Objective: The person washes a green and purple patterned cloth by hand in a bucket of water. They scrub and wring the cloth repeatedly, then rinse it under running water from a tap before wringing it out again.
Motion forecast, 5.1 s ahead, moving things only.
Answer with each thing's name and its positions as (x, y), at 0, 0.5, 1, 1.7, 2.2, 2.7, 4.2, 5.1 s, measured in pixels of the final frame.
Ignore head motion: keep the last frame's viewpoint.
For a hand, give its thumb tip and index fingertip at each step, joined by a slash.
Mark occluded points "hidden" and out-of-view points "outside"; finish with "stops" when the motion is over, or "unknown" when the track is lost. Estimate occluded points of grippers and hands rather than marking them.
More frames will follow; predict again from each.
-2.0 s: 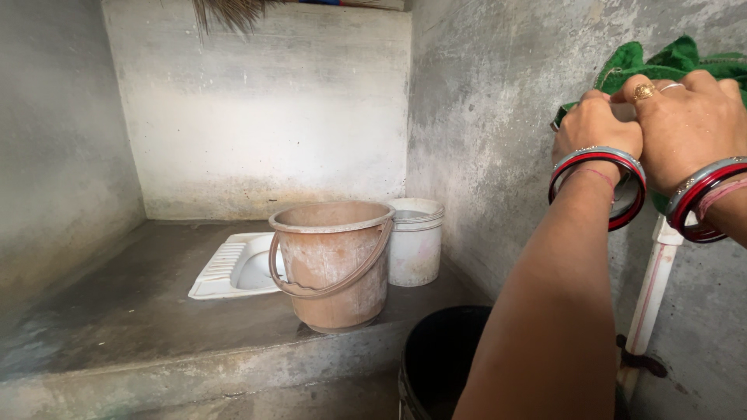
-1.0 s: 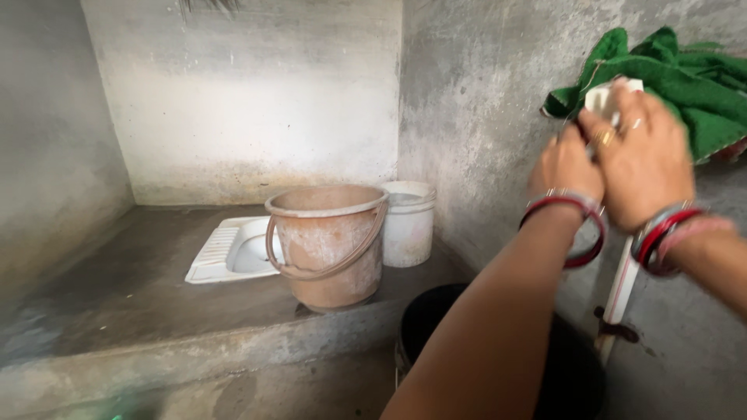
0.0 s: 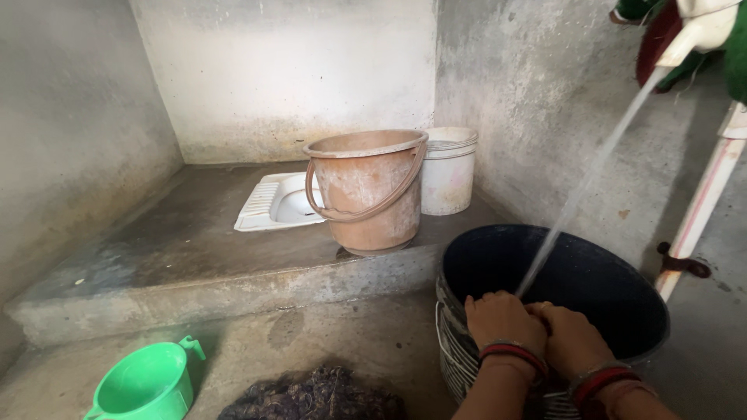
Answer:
left hand: (534, 309)/(506, 312) (526, 306)/(486, 292) (528, 305)/(489, 293) (530, 308)/(491, 293) (528, 304)/(493, 291) (528, 305)/(493, 293) (509, 303)/(508, 303) (333, 343)/(322, 345)
right hand: (534, 326)/(526, 314) (532, 325)/(524, 310) (533, 328)/(525, 313) (534, 324)/(525, 311) (532, 322)/(523, 309) (533, 322)/(525, 312) (524, 306)/(510, 293) (343, 352)/(339, 340)

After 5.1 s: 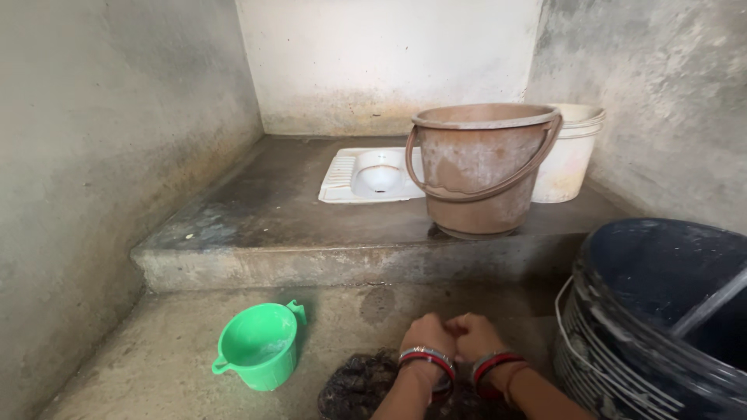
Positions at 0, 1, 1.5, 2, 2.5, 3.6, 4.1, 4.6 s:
dark purple patterned cloth: (373, 387) (434, 387) (590, 230) (593, 280) (571, 303) (557, 293) (549, 309) (648, 362)
left hand: (457, 332)/(441, 332) (434, 375)/(426, 327) (639, 195)/(630, 120) outside (698, 323)/(659, 245) (714, 318)/(702, 305) (633, 273)/(605, 250) (723, 301)/(718, 294)
right hand: (456, 341)/(449, 327) (437, 372)/(459, 328) (621, 187)/(682, 152) outside (712, 322)/(717, 320) (740, 313)/(722, 298) (703, 316)/(692, 304) (732, 307)/(716, 302)

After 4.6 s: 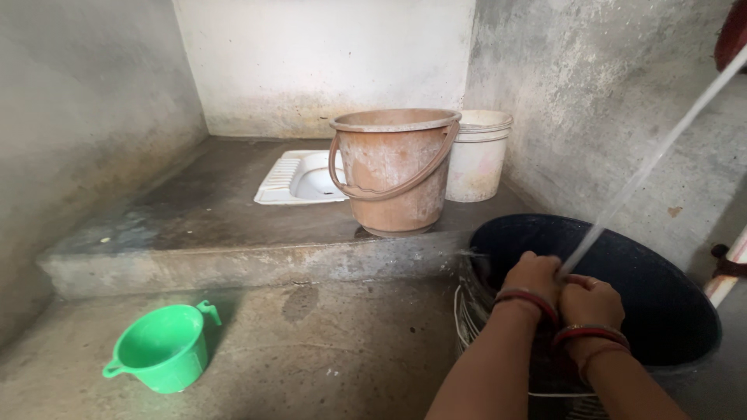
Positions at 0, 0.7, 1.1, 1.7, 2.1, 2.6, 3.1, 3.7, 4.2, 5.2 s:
dark purple patterned cloth: (544, 341) (579, 373) (578, 376) (578, 375) hidden hidden hidden (586, 372) (586, 299) (589, 275)
left hand: (560, 279)/(560, 273) (552, 281)/(511, 241) (545, 276)/(512, 242) (545, 274)/(523, 251) (553, 287)/(536, 273) (551, 298)/(539, 290) (551, 299)/(540, 295) (532, 271)/(524, 266) (572, 285)/(547, 261) (581, 237)/(543, 211)
right hand: (571, 283)/(564, 280) (566, 315)/(564, 310) (565, 318)/(559, 309) (559, 299)/(550, 312) (556, 309)/(555, 317) (514, 306)/(519, 310) (526, 312)/(529, 318) (551, 326)/(545, 321) (584, 290)/(578, 276) (597, 278)/(609, 254)

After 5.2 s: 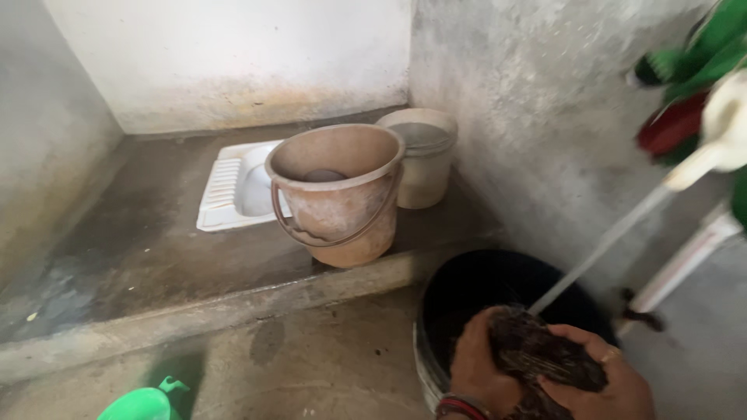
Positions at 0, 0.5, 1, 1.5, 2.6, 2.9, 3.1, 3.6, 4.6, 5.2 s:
dark purple patterned cloth: (539, 356) outside hidden outside outside outside outside outside stops
left hand: (530, 364)/(497, 311) (667, 326)/(596, 253) outside (729, 9)/(649, 44) outside outside outside (563, 209)/(569, 232) (639, 287)/(636, 322) unknown
right hand: (545, 375)/(556, 342) (738, 304)/(732, 242) outside outside outside outside outside (630, 309)/(608, 309) (656, 301)/(637, 327) unknown

